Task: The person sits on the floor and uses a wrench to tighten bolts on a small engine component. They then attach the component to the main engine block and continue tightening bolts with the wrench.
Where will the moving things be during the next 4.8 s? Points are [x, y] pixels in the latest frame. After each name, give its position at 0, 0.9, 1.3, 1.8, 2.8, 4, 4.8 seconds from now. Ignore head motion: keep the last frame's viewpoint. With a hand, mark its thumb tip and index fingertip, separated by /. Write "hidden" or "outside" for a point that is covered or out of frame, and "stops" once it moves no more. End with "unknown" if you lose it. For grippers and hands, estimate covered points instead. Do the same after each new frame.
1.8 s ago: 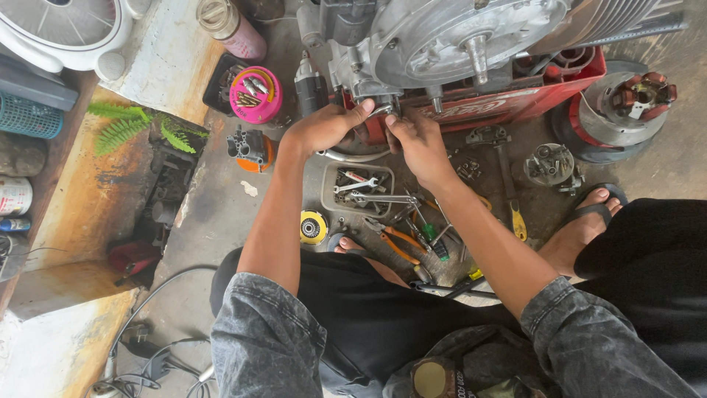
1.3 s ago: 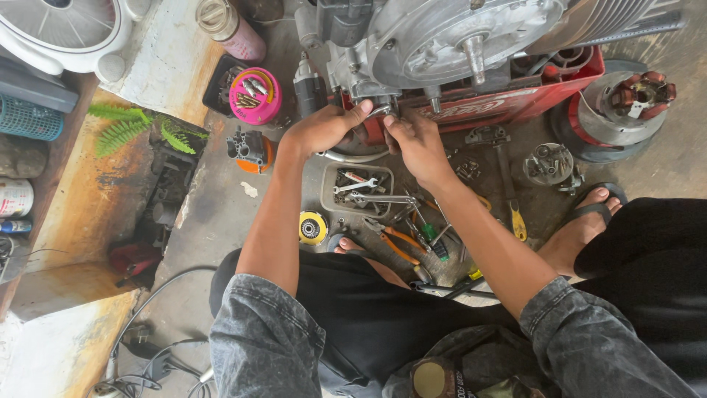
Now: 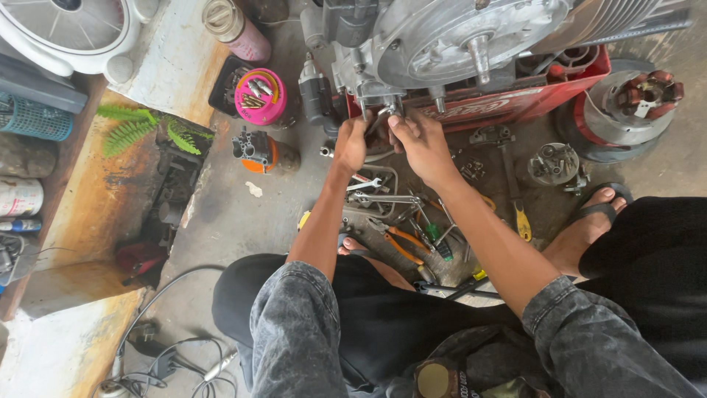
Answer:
silver combination wrench: [374, 123] [379, 118] [378, 117] [378, 118] [373, 113] [370, 104] [363, 131]
left hand: [369, 113]/[385, 134] [378, 123]/[375, 132] [378, 122]/[375, 132] [378, 122]/[373, 135] [359, 100]/[367, 128] [374, 101]/[361, 135] [366, 137]/[361, 163]
right hand: [392, 118]/[390, 133] [380, 147]/[386, 136] [364, 140]/[370, 132] [363, 149]/[364, 150] [360, 152]/[356, 144] [400, 105]/[400, 126] [419, 108]/[407, 122]

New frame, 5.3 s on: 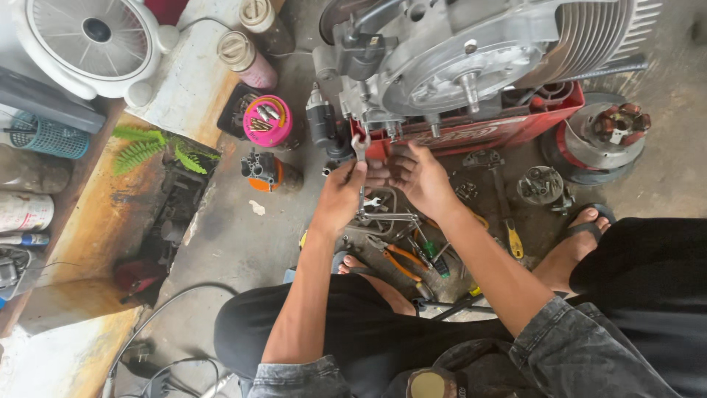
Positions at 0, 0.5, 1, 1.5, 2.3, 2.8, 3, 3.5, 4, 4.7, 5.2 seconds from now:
silver combination wrench: [361, 171] [356, 164] [367, 167] [389, 182] [425, 148] [436, 144] [440, 145] [455, 148] [400, 139] [382, 130] [432, 129]
left hand: [369, 158]/[382, 165] [352, 168]/[360, 177] [364, 174]/[363, 189] [396, 173]/[394, 190] [395, 145]/[394, 141] stops
right hand: [409, 141]/[394, 151] [390, 133]/[385, 139] [391, 135]/[385, 141] [380, 229]/[387, 196] [447, 157]/[448, 158] [460, 154]/[457, 148] [459, 155]/[458, 148] [467, 153]/[475, 146] [407, 134]/[404, 130] [384, 135]/[379, 127] [441, 130]/[430, 122]

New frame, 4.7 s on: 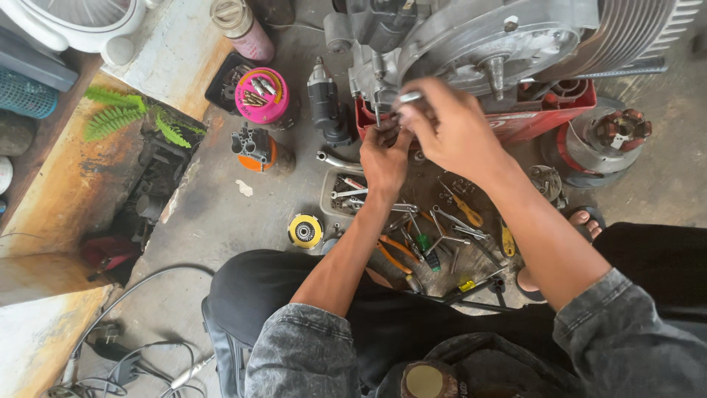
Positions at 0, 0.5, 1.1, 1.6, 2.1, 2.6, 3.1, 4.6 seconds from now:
silver combination wrench: [403, 104] [456, 108] [454, 115] [483, 124] [409, 119] [370, 125] [440, 108] [462, 122]
right hand: [405, 110]/[400, 100] [466, 109]/[453, 101] [473, 114]/[465, 111] [498, 128]/[489, 118] [406, 120]/[403, 107] [370, 128]/[368, 118] [439, 110]/[429, 99] [466, 126]/[457, 111]

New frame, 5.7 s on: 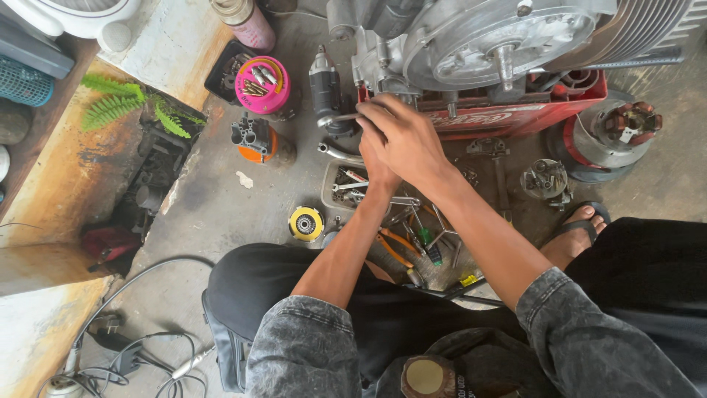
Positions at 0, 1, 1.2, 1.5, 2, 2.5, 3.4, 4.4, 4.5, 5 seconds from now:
silver combination wrench: [351, 117] [469, 104] [461, 109] [460, 105] [487, 115] [475, 121] [391, 110] [459, 101] [464, 100] [460, 111]
left hand: [413, 127]/[394, 118] [410, 113]/[401, 107] [408, 116]/[400, 108] [410, 119]/[403, 112] [412, 119]/[406, 112] [414, 120]/[402, 107] [411, 120]/[402, 127] [414, 115]/[402, 109] [413, 116]/[402, 108] [408, 117]/[401, 108]
right hand: [362, 117]/[356, 111] [475, 105]/[463, 100] [470, 108]/[461, 111] [470, 102]/[466, 109] [494, 112]/[488, 110] [474, 123]/[470, 113] [393, 112]/[393, 105] [449, 104]/[448, 106] [461, 102]/[455, 108] [473, 108]/[458, 124]

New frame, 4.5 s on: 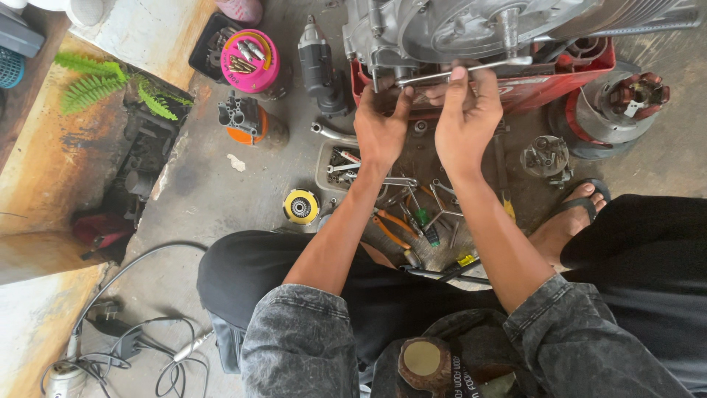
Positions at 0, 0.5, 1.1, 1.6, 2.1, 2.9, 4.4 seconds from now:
silver combination wrench: [463, 71] [458, 84] [486, 88] [462, 81] [389, 91] [390, 64] [472, 87]
right hand: [459, 72]/[453, 80] [472, 80]/[456, 98] [494, 89]/[480, 80] [455, 85]/[451, 73] [392, 94]/[383, 79] [391, 75]/[390, 63] [467, 90]/[467, 72]

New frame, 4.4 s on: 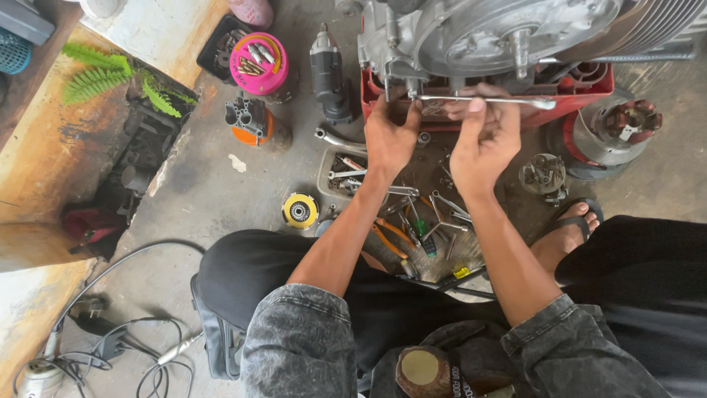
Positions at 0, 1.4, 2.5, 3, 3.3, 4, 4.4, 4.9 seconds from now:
silver combination wrench: [484, 99] [476, 92] [427, 91] [367, 95] [452, 84] [469, 94] [484, 96] [472, 87]
left hand: [419, 104]/[410, 92] [423, 105]/[403, 88] [420, 104]/[399, 92] [413, 113]/[392, 100] [423, 109]/[400, 98] [417, 103]/[409, 95] stops
right hand: [479, 102]/[480, 86] [477, 91]/[480, 83] [419, 94]/[418, 75] [374, 97]/[377, 84] [442, 90]/[445, 78] [471, 92]/[473, 98] [473, 97]/[478, 86] [461, 90]/[461, 78]

